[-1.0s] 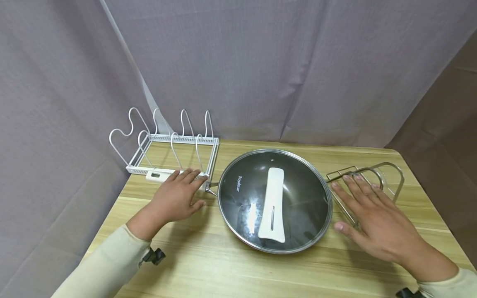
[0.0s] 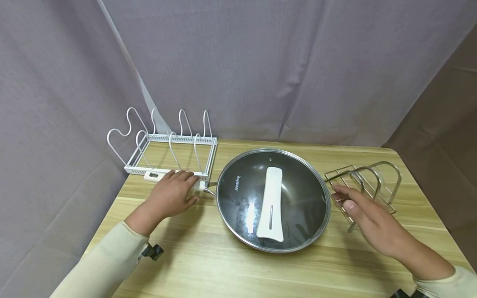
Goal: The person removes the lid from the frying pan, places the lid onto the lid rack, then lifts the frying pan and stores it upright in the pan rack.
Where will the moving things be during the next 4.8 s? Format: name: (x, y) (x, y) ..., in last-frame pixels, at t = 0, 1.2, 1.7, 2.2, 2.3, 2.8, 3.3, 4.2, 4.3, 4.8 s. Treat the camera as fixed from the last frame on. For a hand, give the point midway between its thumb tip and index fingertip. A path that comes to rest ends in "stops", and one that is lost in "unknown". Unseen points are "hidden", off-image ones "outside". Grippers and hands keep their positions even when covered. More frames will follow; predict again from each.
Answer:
left hand: (206, 187) (203, 186) (201, 185) (198, 185) (198, 186) (196, 186) (194, 185) stops
right hand: (345, 193) (333, 195) (330, 195) (328, 196) (328, 196) (324, 196) (321, 196) (315, 197) (314, 197) (310, 198)

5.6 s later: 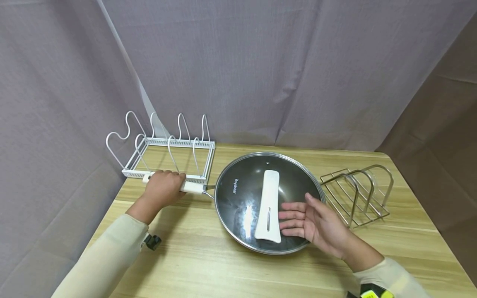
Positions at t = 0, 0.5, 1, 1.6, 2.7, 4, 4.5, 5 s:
right hand: (301, 201) (296, 201) (291, 202) (285, 206) (274, 208) (268, 211) stops

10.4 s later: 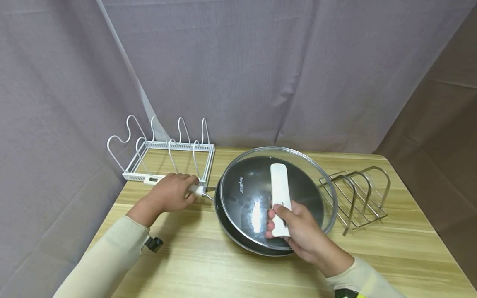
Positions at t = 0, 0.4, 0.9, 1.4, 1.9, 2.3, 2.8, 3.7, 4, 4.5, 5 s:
glass pan lid with white handle: (279, 198) (281, 199) (284, 197) (288, 196) (292, 194) (295, 192) (299, 191) (306, 188) (308, 187) (311, 185) (313, 184)
left hand: (204, 189) (208, 187) (213, 185) (215, 186) (216, 187) (217, 186) (218, 187) (223, 187) (224, 187) stops
right hand: (279, 205) (281, 206) (284, 203) (288, 205) (291, 204) (292, 203) (295, 202) (299, 202) (300, 201) (302, 202) (304, 201)

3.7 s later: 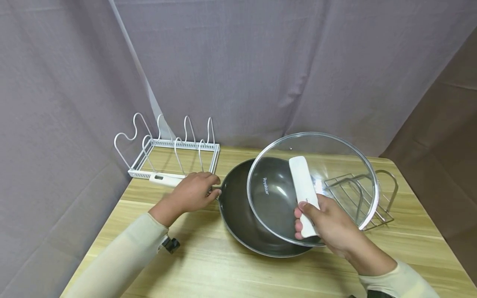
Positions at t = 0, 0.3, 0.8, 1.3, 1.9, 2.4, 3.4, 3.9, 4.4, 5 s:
glass pan lid with white handle: (312, 190) (314, 189) (317, 187) (320, 186) (324, 184) (327, 184) (334, 183) (336, 182) (340, 182) (344, 181)
left hand: (228, 186) (229, 187) (229, 187) (232, 188) (235, 189) (238, 189) (243, 188) (246, 188) (249, 189) (252, 189)
right hand: (305, 203) (306, 202) (308, 204) (310, 202) (313, 202) (315, 203) (320, 204) (322, 204) (326, 205) (328, 205)

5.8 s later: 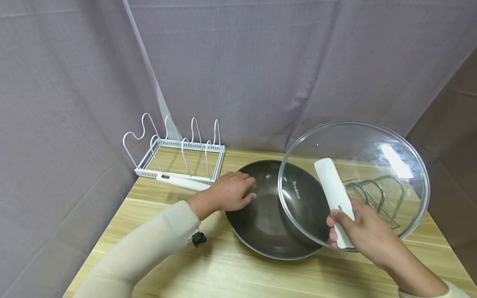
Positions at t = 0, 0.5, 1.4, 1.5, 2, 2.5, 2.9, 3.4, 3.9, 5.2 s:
glass pan lid with white handle: (354, 185) (357, 185) (363, 181) (364, 182) (368, 181) (371, 181) (373, 178) (377, 178) (380, 176) (390, 173)
left hand: (263, 190) (266, 191) (270, 192) (271, 192) (274, 192) (277, 194) (280, 195) (285, 195) (288, 196) (299, 198)
right hand: (337, 209) (340, 209) (343, 207) (343, 206) (347, 210) (349, 211) (350, 209) (352, 210) (355, 209) (364, 207)

